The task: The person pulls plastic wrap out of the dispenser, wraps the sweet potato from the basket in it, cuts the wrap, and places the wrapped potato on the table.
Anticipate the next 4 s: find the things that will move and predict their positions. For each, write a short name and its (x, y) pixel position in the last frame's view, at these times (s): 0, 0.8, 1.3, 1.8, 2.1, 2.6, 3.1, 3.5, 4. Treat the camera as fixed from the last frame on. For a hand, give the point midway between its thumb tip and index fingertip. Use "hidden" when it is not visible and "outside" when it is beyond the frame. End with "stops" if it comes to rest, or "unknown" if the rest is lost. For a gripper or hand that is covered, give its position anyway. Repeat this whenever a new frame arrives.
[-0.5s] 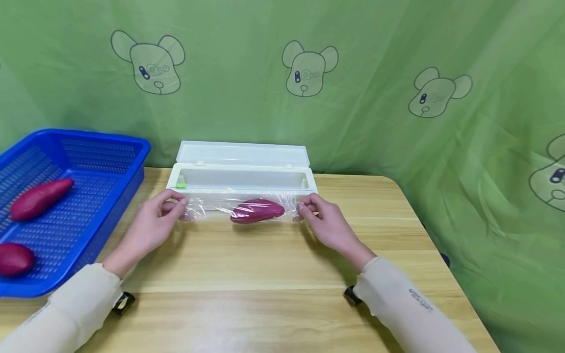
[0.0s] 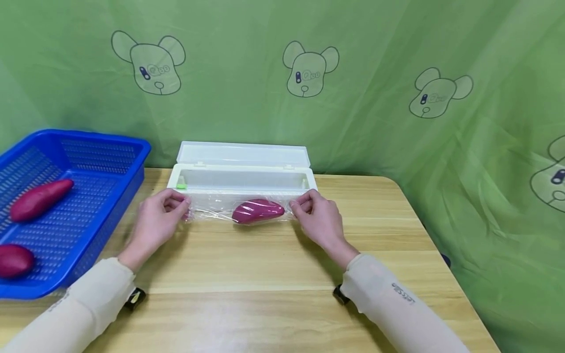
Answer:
purple sweet potato: (258, 211) (243, 217) stops
clear plastic wrap: (241, 208) (242, 207) (199, 209) stops
left hand: (205, 200) (199, 196) (203, 188) stops
right hand: (308, 203) (315, 195) (315, 199) (288, 189) (231, 193) (208, 197) (213, 191) (213, 192) (209, 195)

